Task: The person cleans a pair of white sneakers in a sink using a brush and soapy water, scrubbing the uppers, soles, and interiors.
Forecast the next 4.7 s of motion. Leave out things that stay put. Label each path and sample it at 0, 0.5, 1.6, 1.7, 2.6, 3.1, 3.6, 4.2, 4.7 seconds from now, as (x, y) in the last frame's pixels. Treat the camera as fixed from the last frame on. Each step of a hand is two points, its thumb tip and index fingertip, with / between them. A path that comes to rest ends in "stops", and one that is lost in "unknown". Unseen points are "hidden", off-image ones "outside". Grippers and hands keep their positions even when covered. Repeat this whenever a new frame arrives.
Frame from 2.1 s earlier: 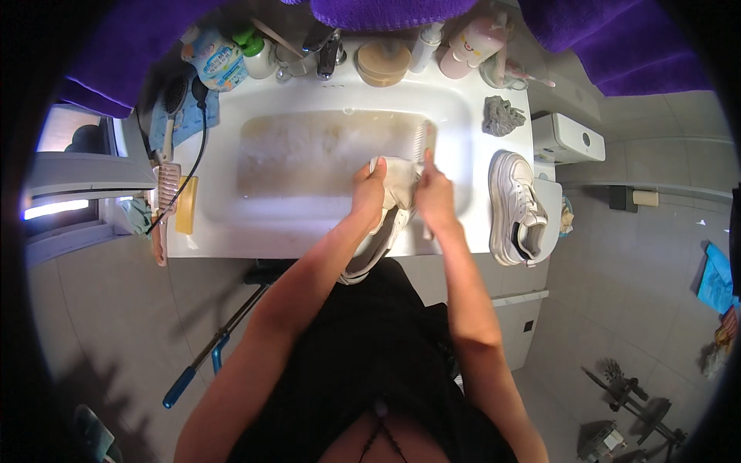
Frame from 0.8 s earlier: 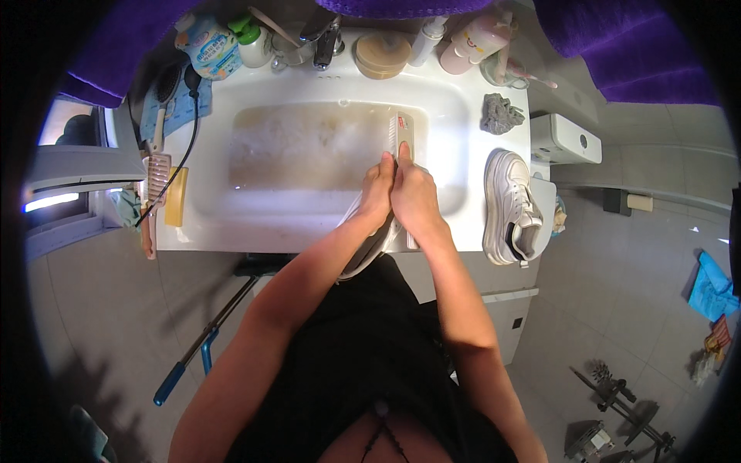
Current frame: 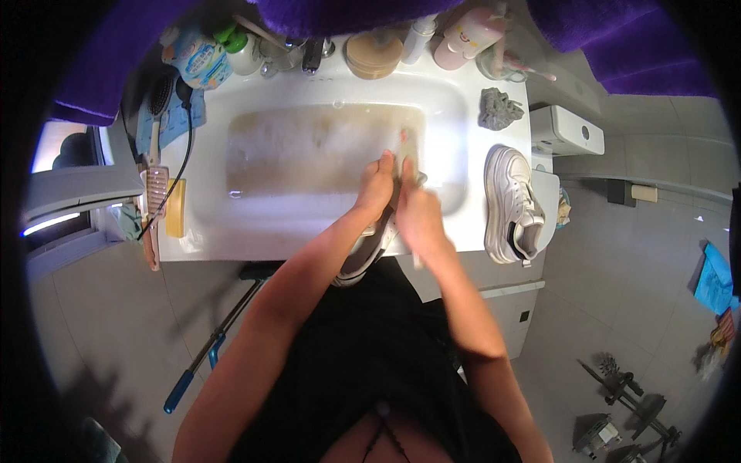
white sneaker without laces: (374, 234) (382, 228) (387, 223) (385, 223) (386, 224) (393, 218) (390, 221) (394, 227) (394, 228)
long-handled white scrub brush: (409, 171) (453, 190) (452, 168) (458, 174) (412, 163) (431, 139) (444, 185) (423, 175) (423, 176)
left hand: (388, 154)/(398, 171) (399, 159)/(399, 183) (399, 154)/(401, 168) (394, 152)/(397, 165) (386, 153)/(411, 159) (374, 151)/(410, 158) (368, 156)/(400, 154) (384, 157)/(405, 164) (383, 160)/(405, 164)
right hand: (403, 206)/(410, 172) (448, 211)/(454, 179) (449, 184)/(454, 159) (456, 187)/(463, 161) (417, 197)/(424, 159) (431, 151)/(431, 137) (450, 218)/(449, 177) (430, 205)/(431, 170) (430, 208)/(431, 167)

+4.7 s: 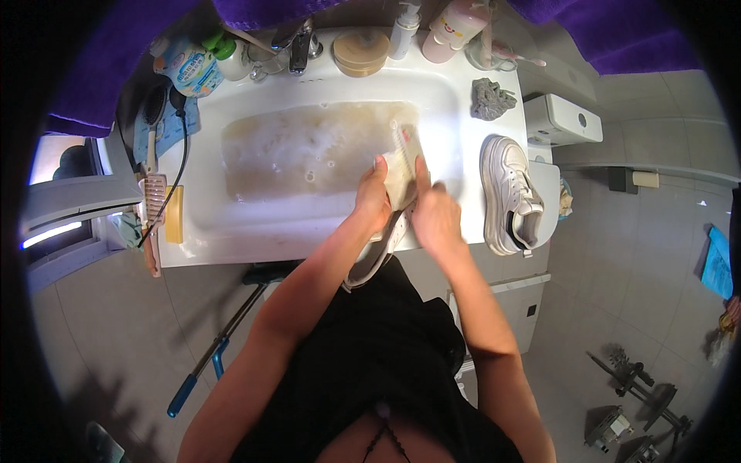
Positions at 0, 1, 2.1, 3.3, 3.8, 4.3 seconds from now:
white sneaker without laces: (391, 223) (382, 217) (374, 195) (332, 143) (327, 145) (352, 154)
long-handled white scrub brush: (418, 169) (459, 172) (427, 152) (345, 194) (343, 186) (372, 187)
left hand: (377, 155)/(400, 159) (355, 202)/(348, 215) (341, 181)/(348, 178) (330, 159)/(323, 141) (315, 134)/(319, 137) (330, 150)/(347, 153)
right hand: (426, 201)/(425, 159) (446, 178)/(463, 159) (430, 172)/(434, 143) (345, 199)/(338, 185) (350, 198)/(350, 179) (377, 194)/(370, 178)

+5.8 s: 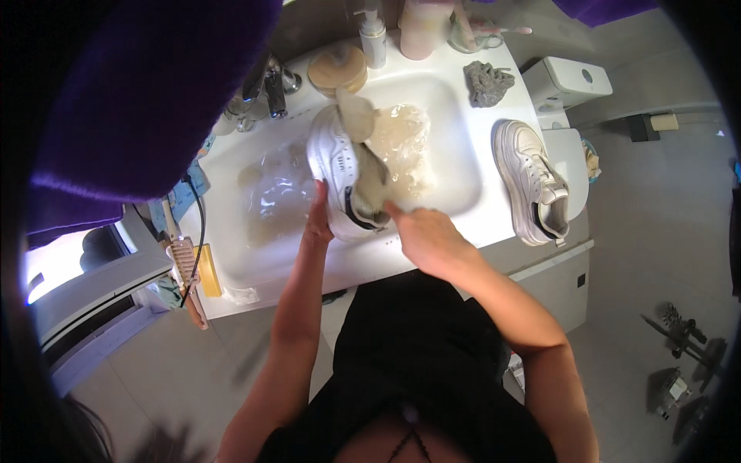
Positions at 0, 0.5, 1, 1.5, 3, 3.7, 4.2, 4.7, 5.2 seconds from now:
white sneaker without laces: (347, 170) (378, 170) (364, 172) (361, 170) (348, 164) (302, 184) (272, 186) (277, 186) (281, 189)
long-handled white scrub brush: (384, 203) (399, 161) (388, 182) (382, 162) (388, 232) (429, 172) (371, 267) (348, 282) (458, 208)
left hand: (318, 179)/(348, 172) (351, 173)/(374, 168) (332, 165)/(368, 163) (338, 166)/(369, 160) (317, 167)/(336, 157) (300, 179)/(284, 162) (269, 177)/(254, 163) (276, 174)/(258, 160) (280, 180)/(264, 169)
right hand: (413, 229)/(397, 201) (410, 191)/(398, 161) (412, 213)/(397, 182) (400, 199)/(387, 168) (425, 251)/(399, 237) (438, 194)/(430, 181) (413, 286)/(384, 259) (392, 293)/(356, 282) (488, 236)/(467, 209)

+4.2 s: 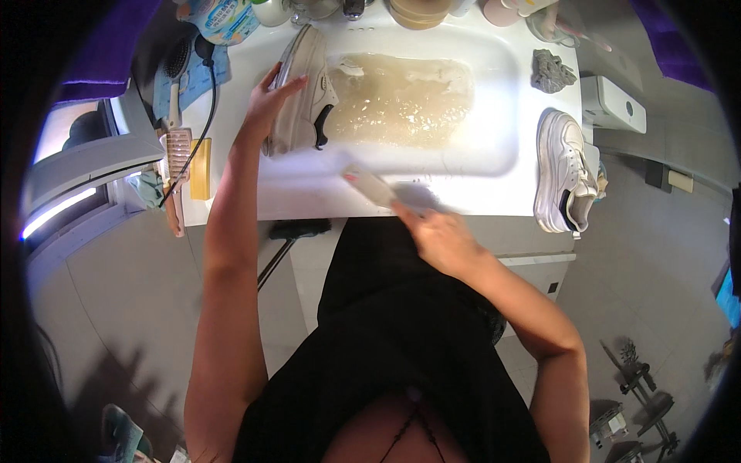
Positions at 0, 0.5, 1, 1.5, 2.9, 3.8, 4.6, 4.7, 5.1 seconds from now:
white sneaker without laces: (302, 93) (307, 93) (311, 98) (357, 106) (357, 106) (352, 92) (367, 91) stops
long-handled white scrub brush: (390, 201) (358, 212) (487, 170) (441, 120) (428, 90) (341, 121) (363, 118) (363, 110) (359, 115)
left hand: (305, 80)/(287, 66) (314, 79)/(294, 63) (316, 86)/(296, 74) (340, 151)/(321, 105) (336, 146)/(307, 114) (348, 127)/(311, 102) (364, 118)/(333, 85) stops
right hand: (428, 232)/(407, 196) (402, 236)/(368, 214) (507, 207)/(496, 174) (448, 138)/(447, 122) (426, 97)/(435, 74) (366, 128)/(341, 100) (370, 136)/(357, 106) (367, 138)/(351, 101) (369, 128)/(352, 96)

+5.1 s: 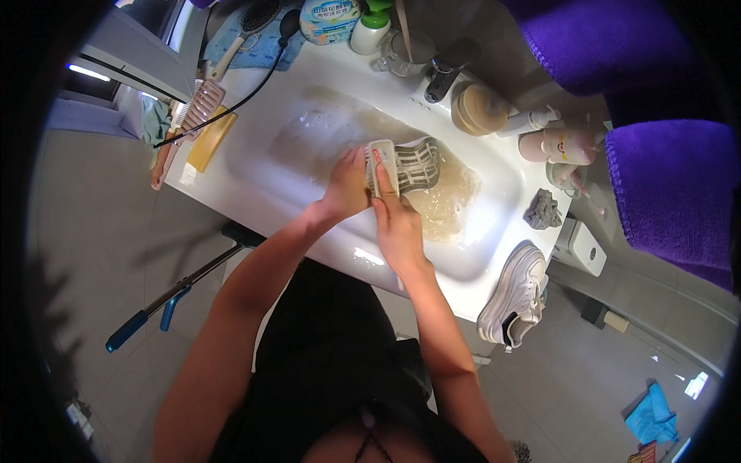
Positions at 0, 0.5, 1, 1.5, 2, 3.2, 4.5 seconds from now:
white sneaker without laces: (403, 166) (401, 167) (377, 166) (379, 160) (387, 154) (366, 169) (367, 168)
long-handled white scrub brush: (386, 184) (388, 185) (465, 179) (361, 176) (368, 164) (440, 170) (434, 164)
left hand: (387, 187)/(380, 148) (383, 190)/(374, 151) (355, 189)/(345, 149) (361, 174)/(350, 148) (370, 153)/(365, 150) (342, 195)/(331, 154) (348, 193)/(336, 151)
right hand: (387, 198)/(391, 165) (381, 201)/(386, 168) (447, 185)/(472, 170) (348, 185)/(349, 150) (354, 172)/(356, 139) (435, 175)/(442, 156) (430, 165)/(433, 153)

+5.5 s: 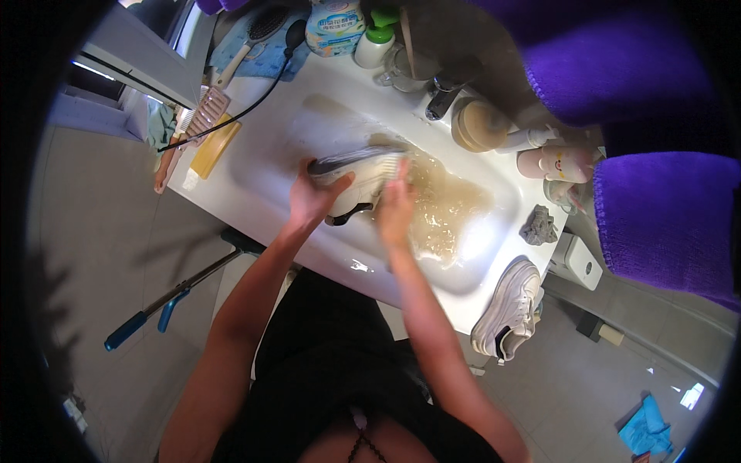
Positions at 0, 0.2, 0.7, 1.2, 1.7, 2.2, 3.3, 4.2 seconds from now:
white sneaker without laces: (358, 181) (354, 179) (359, 176) (365, 172) (370, 177) (368, 176) (351, 156) (351, 165)
long-handled white scrub brush: (397, 181) (385, 172) (407, 163) (355, 199) (427, 197) (416, 165) (398, 201) (395, 213)
left hand: (353, 179)/(318, 159) (344, 174)/(313, 166) (341, 170)/(311, 166) (336, 161)/(318, 170) (349, 162)/(336, 170) (339, 163)/(334, 173) (303, 150)/(324, 168) (333, 182)/(327, 142)
right hand: (393, 183)/(408, 160) (381, 175)/(391, 146) (405, 165)/(415, 142) (364, 200)/(367, 170) (424, 197)/(434, 182) (416, 171)/(419, 150) (396, 192)/(405, 172) (393, 208)/(408, 198)

